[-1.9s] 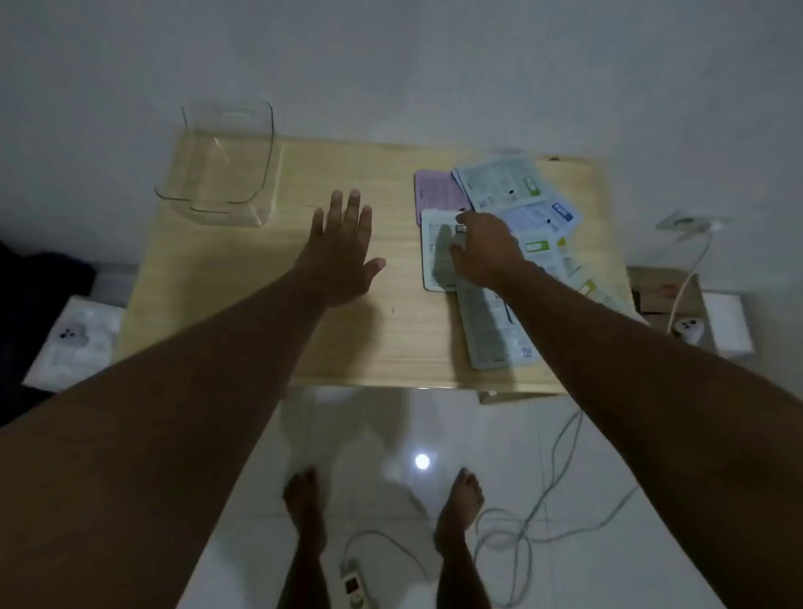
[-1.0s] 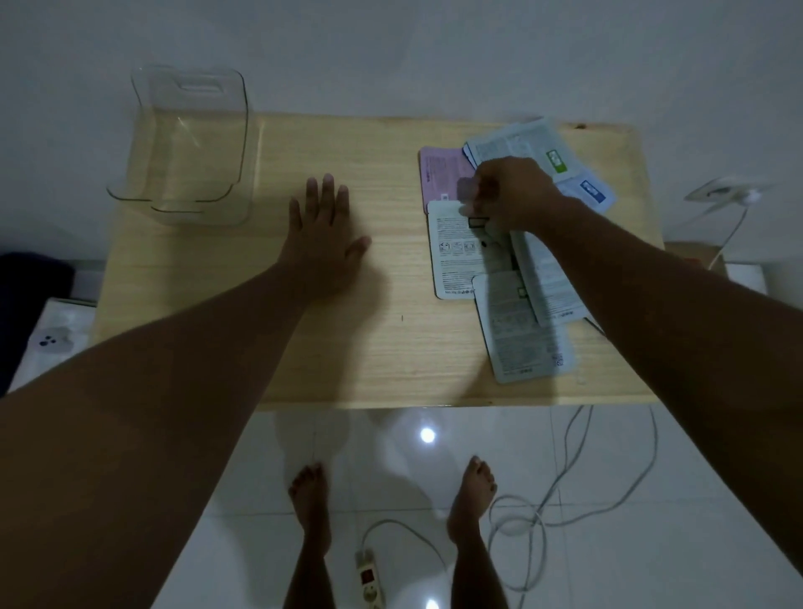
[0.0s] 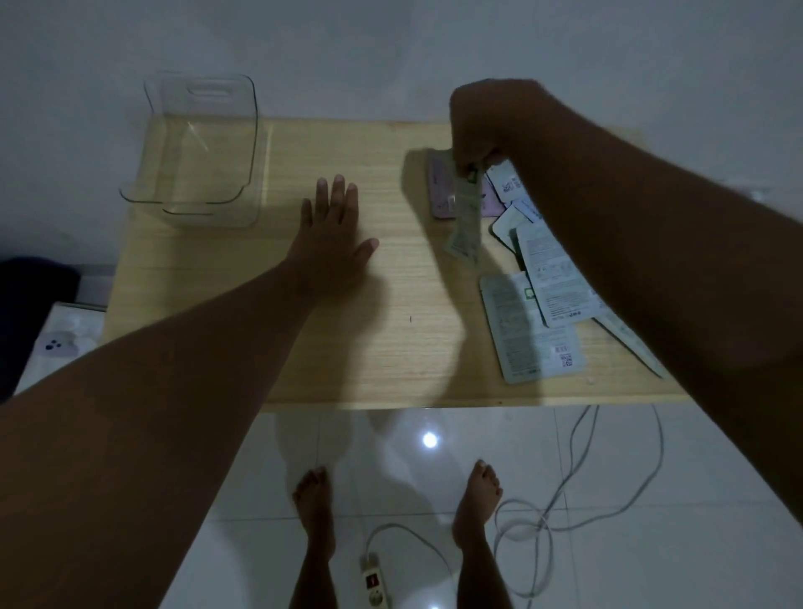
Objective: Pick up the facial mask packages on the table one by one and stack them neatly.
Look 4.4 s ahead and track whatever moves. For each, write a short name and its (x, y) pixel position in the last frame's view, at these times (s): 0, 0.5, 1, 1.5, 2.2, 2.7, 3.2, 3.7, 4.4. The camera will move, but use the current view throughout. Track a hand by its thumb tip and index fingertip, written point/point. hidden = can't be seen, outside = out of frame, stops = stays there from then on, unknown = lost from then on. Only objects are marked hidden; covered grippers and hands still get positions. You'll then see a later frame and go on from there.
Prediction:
dark green olive mask packet: (467, 211) (398, 231) (385, 222) (385, 222) (385, 222) (385, 222) (385, 222) hidden hidden
pink pomegranate mask packet: (447, 188) (447, 188) (460, 174) (443, 199) (451, 211) (456, 208) (392, 216) (389, 224) (385, 209)
green cucumber mask packet: (526, 158) (526, 158) (526, 158) (526, 158) (526, 158) (526, 158) (526, 158) (526, 158) (469, 175)
right hand: (469, 167)/(474, 161) (398, 228)/(392, 207) (426, 231)/(437, 188) (434, 223)/(450, 207) (440, 231)/(482, 206) (457, 230)/(466, 213) (394, 236)/(398, 220) (397, 239)/(406, 223) (455, 199)/(473, 213)

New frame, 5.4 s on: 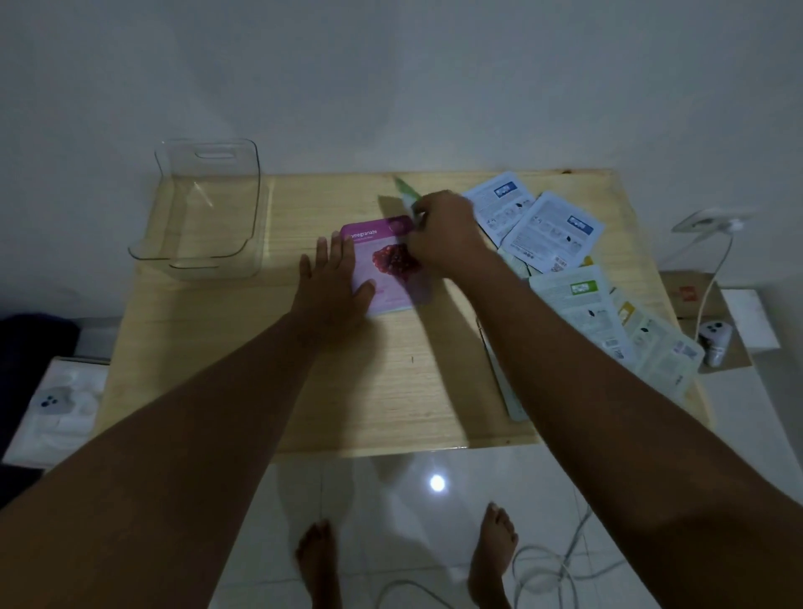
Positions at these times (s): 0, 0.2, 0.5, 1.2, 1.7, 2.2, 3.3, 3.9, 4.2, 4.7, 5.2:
green cucumber mask packet: (413, 205) (400, 253) (392, 257) (403, 263) (403, 263) (403, 263) hidden hidden hidden hidden hidden
blue blueberry mask packet: (552, 234) (552, 234) (552, 234) (524, 233) (491, 233) (432, 209) (409, 258) stops
yellow honey mask packet: hidden hidden hidden (574, 266) (574, 266) (574, 266) (561, 264) (562, 263) (557, 265) (545, 264) (514, 223)
left hand: (371, 283)/(347, 237) (369, 283)/(346, 239) (368, 269)/(351, 230) (380, 283)/(364, 241) (380, 282)/(365, 240) (383, 283)/(368, 240) (395, 286)/(373, 244) stops
right hand: (408, 231)/(414, 227) (381, 251)/(384, 243) (391, 278)/(396, 256) (435, 270)/(442, 248) (476, 246)/(532, 210) (425, 215)/(420, 198) (524, 263)/(540, 257) (544, 251)/(577, 237) (558, 229)/(563, 222) (529, 255)/(560, 244) (492, 179)/(496, 177)

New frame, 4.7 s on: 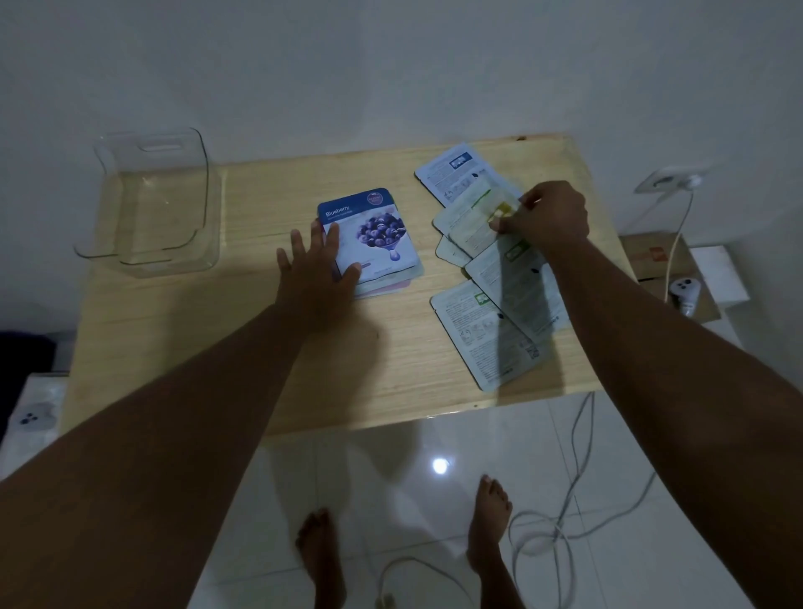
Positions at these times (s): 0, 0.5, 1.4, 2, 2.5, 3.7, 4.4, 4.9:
yellow honey mask packet: (487, 224) (430, 175) (345, 235) (345, 235) (345, 235) hidden hidden hidden
green aloe vera mask packet: (467, 203) (467, 203) (467, 203) (456, 203) (359, 229) (368, 236) (368, 236) hidden
dark green olive mask packet: (450, 251) (450, 251) (450, 251) (450, 251) (450, 251) (464, 228) (410, 194) (364, 234)
left hand: (356, 264)/(331, 225) (356, 264)/(330, 224) (348, 259)/(331, 222) (351, 259)/(331, 223) (352, 263)/(336, 226) (355, 261)/(333, 222) (356, 262)/(333, 222) (336, 257)/(323, 220)
right hand: (485, 222)/(516, 210) (436, 146)/(440, 145) (406, 234)/(406, 183) (474, 193)/(484, 185) (341, 206)/(357, 213) (469, 237)/(491, 207) (413, 168)/(423, 162) (370, 238)/(368, 218)

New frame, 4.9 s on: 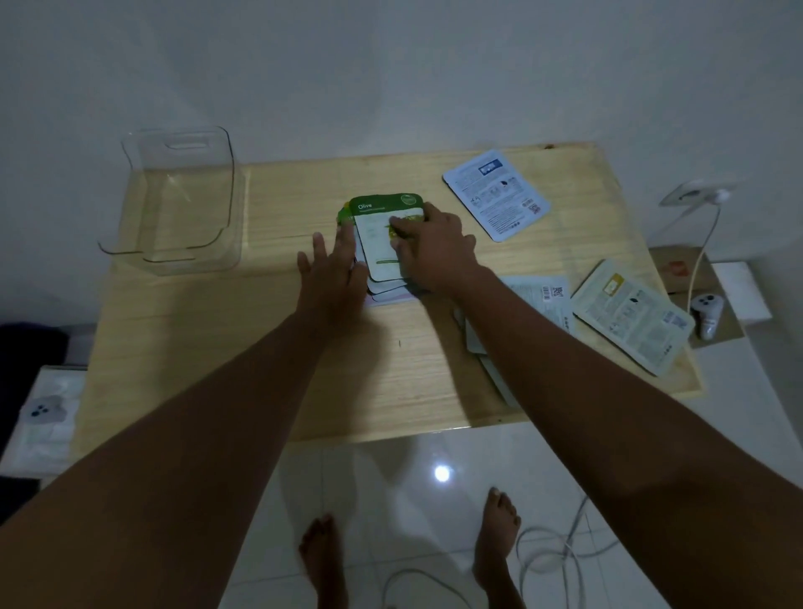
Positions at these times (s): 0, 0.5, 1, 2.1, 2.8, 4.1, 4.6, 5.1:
blue blueberry mask packet: (496, 196) (496, 196) (490, 189) (380, 237) (394, 243) hidden hidden hidden
green cucumber mask packet: (527, 308) (527, 308) (527, 308) (527, 308) (534, 334) (383, 241) (396, 244) (396, 244)
green aloe vera mask packet: (499, 379) (499, 379) (499, 379) (499, 379) (499, 379) (499, 379) (509, 360) (512, 322)
right hand: (395, 243)/(392, 222) (433, 212)/(438, 186) (493, 208)/(527, 182) (390, 251)/(393, 226) (490, 332)/(501, 270) (387, 249)/(387, 218) (472, 320)/(502, 270) (499, 292)/(528, 250)

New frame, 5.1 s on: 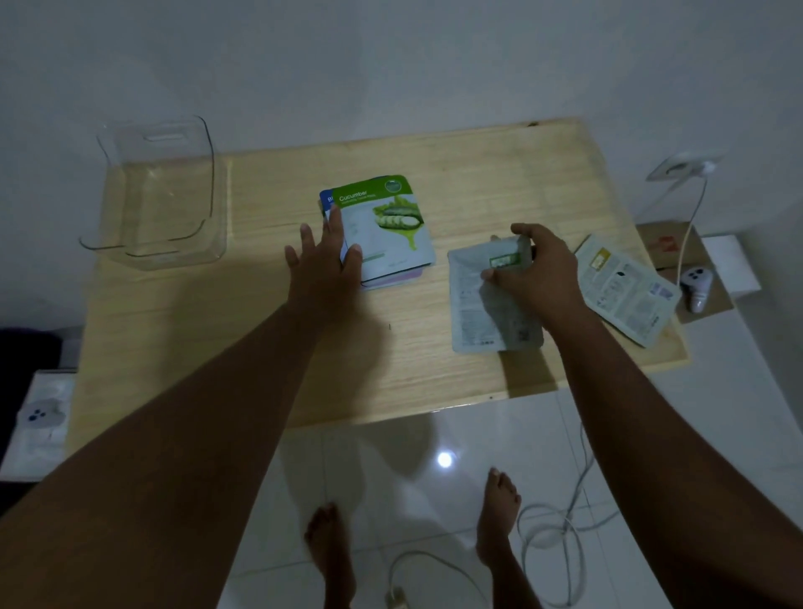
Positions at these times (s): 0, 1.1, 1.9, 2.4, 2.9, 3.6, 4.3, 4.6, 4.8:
green aloe vera mask packet: (494, 295) (367, 226) (408, 234) (408, 234) (408, 234) hidden hidden hidden hidden
yellow honey mask packet: (626, 290) (626, 290) (626, 290) (606, 288) (554, 257) (408, 227) (377, 225) (370, 227) (366, 226)
left hand: (354, 249)/(333, 210) (340, 249)/(336, 212) (389, 259)/(351, 218) (401, 261)/(363, 219) (395, 259)/(360, 217) (389, 269)/(357, 224) (349, 231)/(348, 236) (345, 236)/(330, 237) (347, 239)/(336, 241)
right hand: (487, 271)/(513, 228) (374, 234)/(371, 207) (561, 283)/(545, 242) (569, 292)/(633, 258) (551, 232)/(555, 232) (435, 207)/(446, 189) (389, 228)/(414, 232) (371, 233)/(394, 228) (362, 237)/(385, 225)

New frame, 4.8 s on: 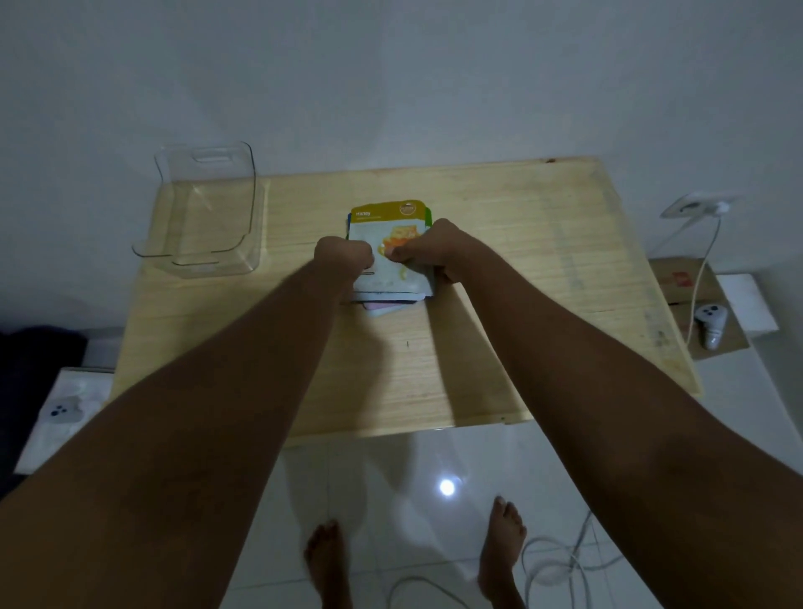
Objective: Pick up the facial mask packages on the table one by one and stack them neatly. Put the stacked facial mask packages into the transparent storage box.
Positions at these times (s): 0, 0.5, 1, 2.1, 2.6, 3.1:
yellow honey mask packet: (390, 247) (388, 248) (345, 210) (210, 170) (216, 166) (216, 176)
left hand: (373, 258)/(362, 260) (383, 259)/(365, 260) (314, 224)/(322, 217) (175, 171)/(158, 143) (186, 174)/(164, 138) (182, 180)/(173, 156)
right hand: (387, 257)/(408, 247) (380, 258)/(399, 249) (348, 213)/(352, 223) (208, 164)/(231, 142) (213, 161)/(236, 128) (223, 166)/(254, 151)

